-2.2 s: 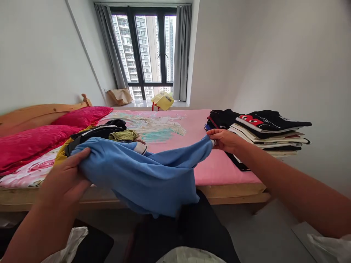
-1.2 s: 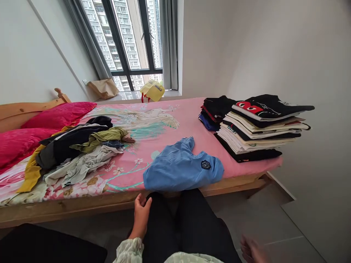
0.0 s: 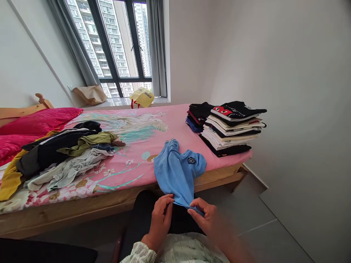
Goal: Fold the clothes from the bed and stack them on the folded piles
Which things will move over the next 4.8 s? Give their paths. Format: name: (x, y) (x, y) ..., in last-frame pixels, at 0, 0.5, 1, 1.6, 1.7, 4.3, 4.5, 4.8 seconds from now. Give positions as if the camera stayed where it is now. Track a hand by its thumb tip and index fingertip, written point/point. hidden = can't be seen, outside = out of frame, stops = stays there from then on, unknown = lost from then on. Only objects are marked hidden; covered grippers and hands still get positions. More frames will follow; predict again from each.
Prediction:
light blue polo shirt: (177, 173) (178, 173) (178, 173) (178, 173) (179, 175) (173, 116) (161, 152) (156, 185)
left hand: (171, 204)/(174, 202) (181, 211)/(181, 205) (177, 205)/(183, 202) (186, 205)/(187, 207) (191, 210)/(190, 211) (106, 94)/(102, 94) (111, 148)/(107, 147) (104, 204)/(103, 201)
right hand: (190, 211)/(192, 213) (193, 213)/(192, 216) (196, 211)/(193, 218) (192, 215)/(191, 207) (194, 212)/(193, 208) (250, 81)/(243, 85) (215, 147)/(211, 147) (189, 208)/(186, 209)

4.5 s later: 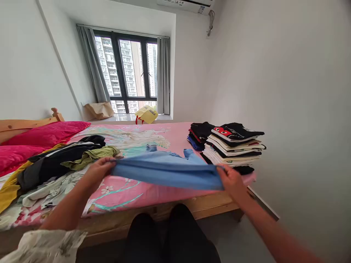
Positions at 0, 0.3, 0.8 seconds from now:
light blue polo shirt: (165, 169) (156, 206) (158, 202)
left hand: (119, 164)/(115, 162) (101, 225)/(99, 222) outside/(171, 240)
right hand: (218, 168)/(215, 167) (192, 236)/(188, 237) (176, 240)/(173, 242)

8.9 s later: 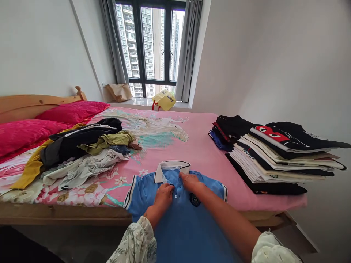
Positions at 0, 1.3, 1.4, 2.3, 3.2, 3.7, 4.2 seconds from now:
left hand: (172, 190)/(176, 189) (176, 197)/(177, 196) (176, 197)/(178, 196) (179, 195)/(173, 192) (179, 197)/(176, 193) (179, 195)/(173, 192) (177, 194)/(170, 191)

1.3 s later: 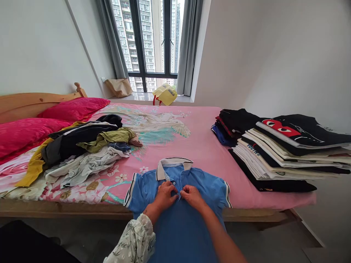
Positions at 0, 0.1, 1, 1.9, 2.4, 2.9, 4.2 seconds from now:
light blue polo shirt: (178, 223) (179, 223) (177, 225) (177, 226) (177, 227) (175, 226) (171, 209)
left hand: (176, 195)/(177, 193) (176, 194)/(178, 194) (179, 193)/(173, 190) (179, 195)/(176, 192) (179, 194)/(172, 190) stops
right hand: (182, 192)/(183, 196) (182, 192)/(184, 196) (179, 192)/(179, 195) (176, 193)/(180, 195) (182, 193)/(183, 197) (179, 193)/(181, 197) (176, 195)/(176, 198)

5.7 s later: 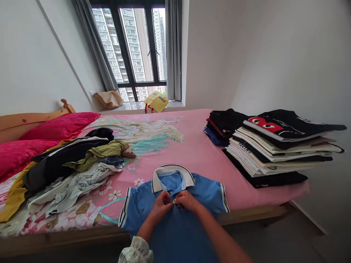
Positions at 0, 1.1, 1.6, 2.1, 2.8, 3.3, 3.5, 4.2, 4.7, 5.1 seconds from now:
left hand: (175, 204)/(169, 200) (171, 194)/(171, 192) (172, 191)/(168, 190) (174, 191)/(170, 191) (173, 194)/(170, 190) (172, 194)/(171, 192) (169, 192)/(169, 186) (168, 185)/(169, 181) (164, 187)/(167, 186) (164, 184)/(160, 180)
right hand: (176, 202)/(177, 203) (176, 193)/(177, 194) (172, 191)/(174, 194) (175, 190)/(175, 193) (173, 195)/(174, 195) (174, 193)/(176, 196) (175, 192)/(175, 192) (174, 188)/(173, 186) (171, 181)/(172, 192) (174, 188)/(174, 193)

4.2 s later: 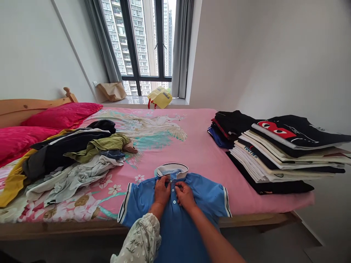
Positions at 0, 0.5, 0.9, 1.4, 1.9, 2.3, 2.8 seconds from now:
left hand: (169, 183)/(170, 179) (165, 185)/(168, 185) (165, 182)/(161, 177) (170, 181)/(167, 174) (169, 181)/(165, 180) (169, 182)/(166, 183) (169, 182)/(166, 184)
right hand: (176, 187)/(174, 185) (173, 179)/(173, 190) (176, 187)/(175, 192) (176, 187)/(175, 191) (177, 181)/(177, 184) (172, 183)/(172, 184) (174, 183)/(171, 184)

